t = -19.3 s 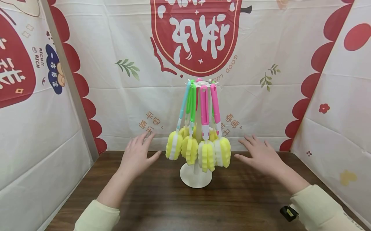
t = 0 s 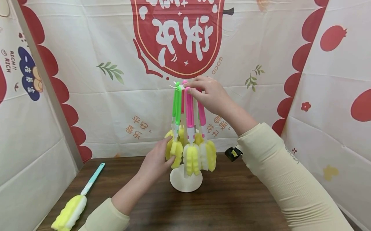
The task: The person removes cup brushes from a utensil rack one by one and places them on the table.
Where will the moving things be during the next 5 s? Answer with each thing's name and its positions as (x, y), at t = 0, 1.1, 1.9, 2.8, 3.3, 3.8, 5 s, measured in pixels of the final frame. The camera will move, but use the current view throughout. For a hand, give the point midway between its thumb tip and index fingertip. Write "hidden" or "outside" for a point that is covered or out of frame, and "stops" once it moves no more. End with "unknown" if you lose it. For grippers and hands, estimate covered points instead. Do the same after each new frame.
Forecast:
green-handled sponge cup brush: (177, 127) (177, 127) (177, 127) (177, 129) (175, 129) (173, 128) (152, 147)
left hand: (179, 147) (180, 148) (184, 125) (185, 118) (184, 118) (180, 116) (160, 133)

